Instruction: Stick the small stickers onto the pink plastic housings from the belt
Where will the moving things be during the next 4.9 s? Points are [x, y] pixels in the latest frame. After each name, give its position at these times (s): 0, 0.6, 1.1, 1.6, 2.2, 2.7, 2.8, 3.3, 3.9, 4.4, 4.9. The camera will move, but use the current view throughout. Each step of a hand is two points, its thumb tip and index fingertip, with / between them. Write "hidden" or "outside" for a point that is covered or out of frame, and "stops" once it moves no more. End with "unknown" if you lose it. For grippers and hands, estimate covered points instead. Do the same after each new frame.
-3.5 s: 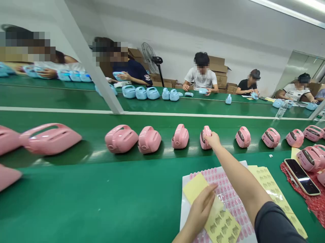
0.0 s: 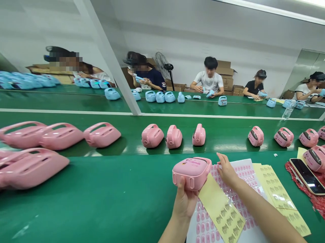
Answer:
pink plastic housing with handle: [191, 173] [215, 182] [217, 182] [217, 182] [207, 180] [211, 180] [211, 180] stops
yellow sticker sheet: [220, 208] [220, 208] [220, 208] [220, 208] [228, 205] [227, 205] [226, 206] [228, 204] [228, 202] [227, 203] [226, 210]
left hand: [183, 175]/[181, 162] [217, 197]/[211, 171] [219, 195]/[214, 172] [219, 195]/[214, 171] [198, 168]/[203, 165] [204, 170]/[207, 166] [205, 171]/[206, 167] [207, 173]/[207, 167] stops
right hand: [220, 166]/[215, 153] [220, 173]/[221, 150] [221, 176]/[218, 155] [225, 177]/[221, 164] [235, 193]/[233, 194] [234, 191]/[231, 194] [235, 191]/[231, 195] [234, 189]/[234, 191] [234, 187]/[234, 190] [233, 190]/[232, 193] [233, 195]/[234, 195]

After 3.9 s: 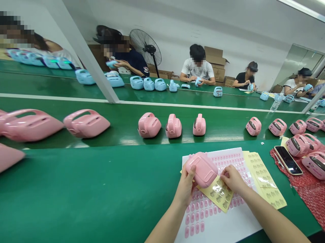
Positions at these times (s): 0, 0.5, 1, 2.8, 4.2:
pink plastic housing with handle: [202, 169] [202, 170] [202, 170] [201, 172] [242, 126]
pink plastic housing with handle: [199, 126] [199, 126] [199, 126] [199, 126] [210, 126]
yellow sticker sheet: [216, 190] [216, 190] [214, 197] [217, 194] [214, 172]
left hand: [195, 162]/[196, 157] [195, 163]/[195, 158] [195, 164]/[196, 159] [196, 167]/[194, 159] [204, 176]/[206, 164]
right hand: [223, 176]/[222, 178] [222, 179]/[220, 181] [221, 183]/[222, 183] [206, 166]/[208, 167] [212, 124]/[216, 117]

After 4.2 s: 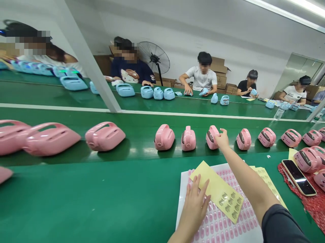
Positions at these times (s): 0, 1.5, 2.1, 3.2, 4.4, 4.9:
pink plastic housing with handle: [213, 138] [205, 192] [207, 191] [203, 194] [181, 191] [182, 192]
yellow sticker sheet: [217, 191] [224, 198] [228, 201] [229, 205] stops
left hand: [207, 194]/[209, 181] [197, 183]/[195, 170] [197, 186]/[194, 170] [197, 185]/[192, 172] [161, 190]/[182, 173] [165, 191]/[184, 179]
right hand: [215, 135]/[219, 127] [227, 189]/[227, 192] [227, 189]/[231, 189] [211, 184]/[212, 188] [190, 184]/[202, 163] [194, 184]/[202, 162]

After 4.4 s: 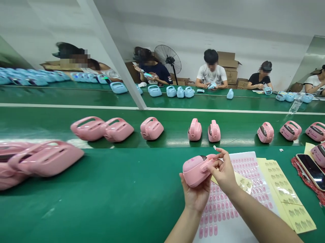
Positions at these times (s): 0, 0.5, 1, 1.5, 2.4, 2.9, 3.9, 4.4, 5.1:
pink plastic housing with handle: [199, 170] [200, 171] [200, 171] [200, 172] [200, 171] [200, 172] [192, 167] [221, 180] [222, 179]
left hand: [182, 171]/[198, 159] [185, 172]/[200, 163] [186, 173]/[201, 161] [184, 173]/[200, 164] [185, 173]/[200, 163] [185, 173]/[201, 163] [182, 169]/[184, 157] [222, 193]/[217, 167] [224, 194]/[219, 167]
right hand: [205, 166]/[215, 150] [208, 167]/[214, 150] [210, 169]/[213, 149] [207, 170]/[213, 150] [209, 167]/[214, 150] [213, 166]/[210, 152] [216, 157]/[214, 142] [224, 174]/[219, 145] [224, 176]/[218, 148]

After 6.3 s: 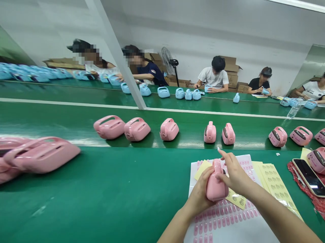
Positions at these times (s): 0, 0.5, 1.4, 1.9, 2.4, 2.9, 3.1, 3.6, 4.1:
pink plastic housing with handle: [217, 182] [204, 172] [203, 173] [185, 181] [194, 172] [203, 174] [203, 173] [202, 174] [196, 172]
yellow sticker sheet: [229, 190] [227, 187] [234, 185] stops
left hand: [219, 197]/[215, 169] [202, 178]/[200, 159] [195, 174]/[199, 168] [155, 194]/[179, 170] [168, 172]/[185, 164] [191, 168]/[204, 167] [191, 167]/[204, 167] [189, 168]/[203, 166] [179, 171]/[192, 165]
right hand: [218, 174]/[215, 151] [231, 188]/[230, 188] [203, 185]/[217, 154] [198, 194]/[206, 156] [205, 171]/[208, 155] [216, 159]/[212, 153] [215, 160]/[212, 153] [211, 162]/[210, 154] [209, 177]/[208, 159]

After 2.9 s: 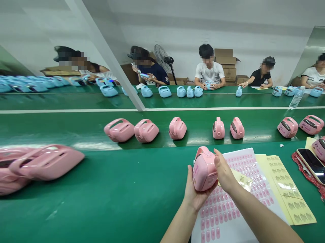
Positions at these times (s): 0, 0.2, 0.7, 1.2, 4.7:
pink plastic housing with handle: [205, 169] [205, 169] [204, 170] [198, 169] [213, 183]
left hand: [193, 164]/[206, 163] [193, 164]/[207, 163] [191, 165]/[206, 162] [181, 169]/[194, 162] [191, 176]/[216, 168]
right hand: [217, 155]/[213, 148] [216, 156]/[213, 149] [212, 157]/[211, 150] [211, 173]/[209, 155] [213, 224]/[213, 158]

